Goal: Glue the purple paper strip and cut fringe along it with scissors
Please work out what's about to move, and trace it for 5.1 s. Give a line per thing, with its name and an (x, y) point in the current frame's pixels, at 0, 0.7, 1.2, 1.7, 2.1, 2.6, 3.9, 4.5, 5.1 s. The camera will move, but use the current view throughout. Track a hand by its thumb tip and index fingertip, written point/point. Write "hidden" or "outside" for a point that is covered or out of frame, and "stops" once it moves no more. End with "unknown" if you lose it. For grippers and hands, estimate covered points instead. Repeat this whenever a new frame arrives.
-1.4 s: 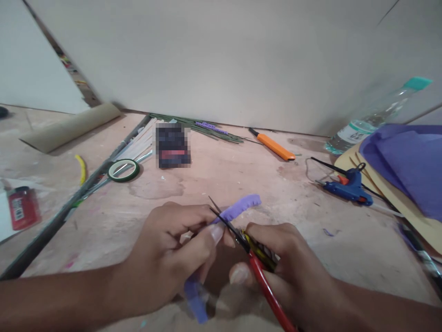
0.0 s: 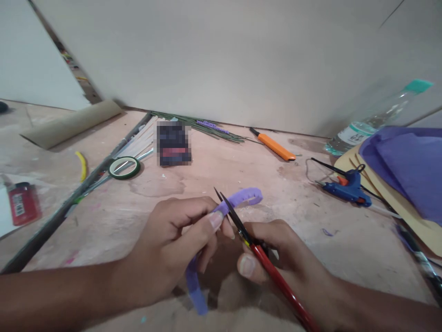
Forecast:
left hand: (225, 215)/(225, 243) (224, 219)/(227, 248) (227, 222)/(227, 251) (228, 222)/(228, 249) (223, 215)/(216, 253) (223, 217)/(213, 257) (223, 214)/(222, 246) (227, 220)/(227, 254) (228, 218)/(225, 251)
right hand: (220, 273)/(239, 277) (220, 271)/(256, 275) (221, 270)/(258, 274) (218, 272)/(253, 275) (220, 271)/(239, 275) (216, 268)/(240, 268) (218, 268)/(238, 271) (219, 264)/(244, 270) (217, 271)/(247, 273)

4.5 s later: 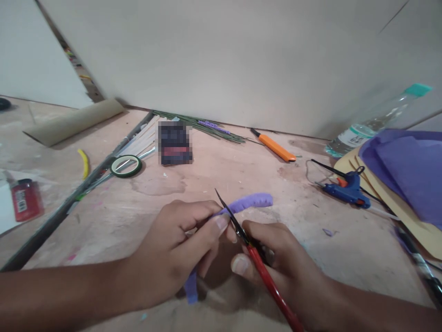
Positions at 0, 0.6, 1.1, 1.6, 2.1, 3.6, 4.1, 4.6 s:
left hand: (228, 218)/(227, 252) (229, 217)/(226, 250) (229, 213)/(225, 244) (226, 216)/(210, 260) (226, 214)/(211, 257) (228, 217)/(226, 247) (227, 218)/(225, 248) (226, 212)/(222, 246)
right hand: (220, 262)/(244, 268) (218, 268)/(247, 272) (226, 258)/(230, 266) (225, 258)/(233, 266) (220, 265)/(245, 271) stops

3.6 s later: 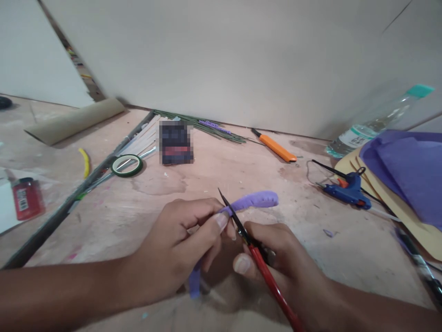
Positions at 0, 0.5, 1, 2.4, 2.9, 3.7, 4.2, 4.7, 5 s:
purple paper strip: (225, 211) (227, 212) (225, 209) (228, 210) (226, 202) (227, 210) (229, 210) (227, 206) (229, 209)
left hand: (229, 217)/(227, 247) (228, 218)/(226, 248) (227, 212)/(223, 245) (235, 217)/(230, 248) (226, 209)/(218, 249) (228, 213)/(227, 244) (234, 216)/(226, 246) (224, 212)/(217, 253) (225, 217)/(214, 260)
right hand: (222, 266)/(245, 270) (219, 265)/(245, 270) (221, 263)/(244, 272) (221, 264)/(251, 271) (225, 254)/(226, 259) (221, 261)/(249, 270) (217, 266)/(240, 268) (219, 265)/(239, 266) (218, 264)/(233, 264)

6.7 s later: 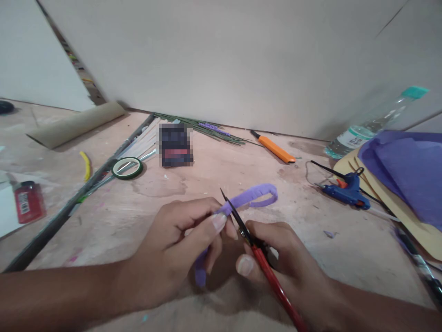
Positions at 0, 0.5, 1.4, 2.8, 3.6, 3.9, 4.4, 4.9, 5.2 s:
scissors with red and yellow handles: (253, 245) (250, 247) (251, 245) (297, 221) (284, 265) (283, 265) (283, 272) (285, 264) (283, 266)
purple paper strip: (231, 206) (232, 211) (234, 208) (233, 243) (190, 258) (199, 299) (194, 288) (195, 294) (192, 293)
left hand: (229, 215)/(227, 248) (228, 218)/(227, 248) (228, 218)/(228, 249) (248, 261)/(221, 295) (228, 249)/(225, 280) (262, 305)/(265, 315) (252, 291)/(250, 318) (263, 302)/(247, 291) (245, 283)/(284, 300)
right hand: (220, 268)/(244, 269) (222, 263)/(252, 269) (225, 259)/(256, 269) (230, 291)/(266, 261) (284, 264)/(302, 262) (286, 267)/(302, 268) (287, 266)/(321, 282) (293, 259)/(319, 272) (283, 267)/(316, 275)

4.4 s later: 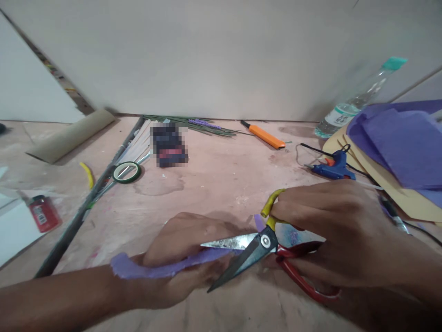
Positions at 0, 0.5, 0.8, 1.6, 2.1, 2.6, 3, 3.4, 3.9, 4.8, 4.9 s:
purple paper strip: (194, 260) (195, 265) (192, 263) (191, 262) (186, 270) (186, 275) (191, 274) (191, 262) (185, 261) stops
left hand: (240, 256)/(240, 276) (246, 261)/(239, 259) (235, 252)/(262, 258) (235, 253)/(240, 241) (245, 281)/(234, 277) (241, 284)/(239, 275) (263, 300)/(260, 286) (257, 286)/(263, 284) (250, 286)/(250, 280) (247, 283)/(245, 288) (249, 281)/(236, 291)
right hand: (272, 237)/(298, 245) (277, 231)/(297, 238) (269, 238)/(295, 240) (264, 238)/(286, 240) (272, 223)/(286, 241) (265, 232)/(282, 243) (270, 234)/(283, 244) (268, 231)/(285, 245) (265, 232)/(288, 247) stops

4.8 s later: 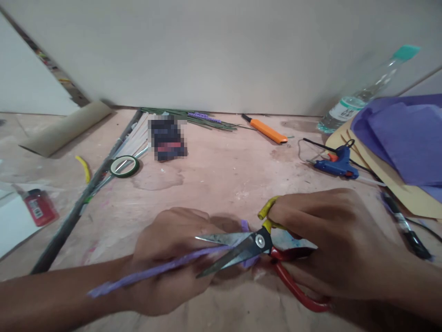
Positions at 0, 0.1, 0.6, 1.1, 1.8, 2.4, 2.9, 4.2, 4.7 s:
scissors with red and yellow handles: (263, 242) (264, 241) (261, 243) (261, 243) (261, 247) (259, 244) (260, 245) (265, 229) (262, 240)
purple paper strip: (184, 260) (185, 257) (185, 257) (185, 258) (185, 262) (184, 262) (185, 266) (184, 234) (184, 221)
left hand: (248, 282)/(245, 285) (249, 279)/(235, 288) (257, 291)/(253, 288) (257, 283)/(251, 288) (264, 287)/(254, 290) (258, 274)/(246, 279) (260, 282)/(248, 279) (234, 241)/(229, 259) (227, 230)/(219, 263)
right hand: (264, 231)/(286, 244) (267, 231)/(286, 244) (266, 229)/(287, 249) (273, 226)/(290, 250) (270, 227)/(286, 248) (275, 225)/(284, 247) (276, 225)/(287, 247) (249, 244)/(293, 251) (241, 272)/(266, 269)

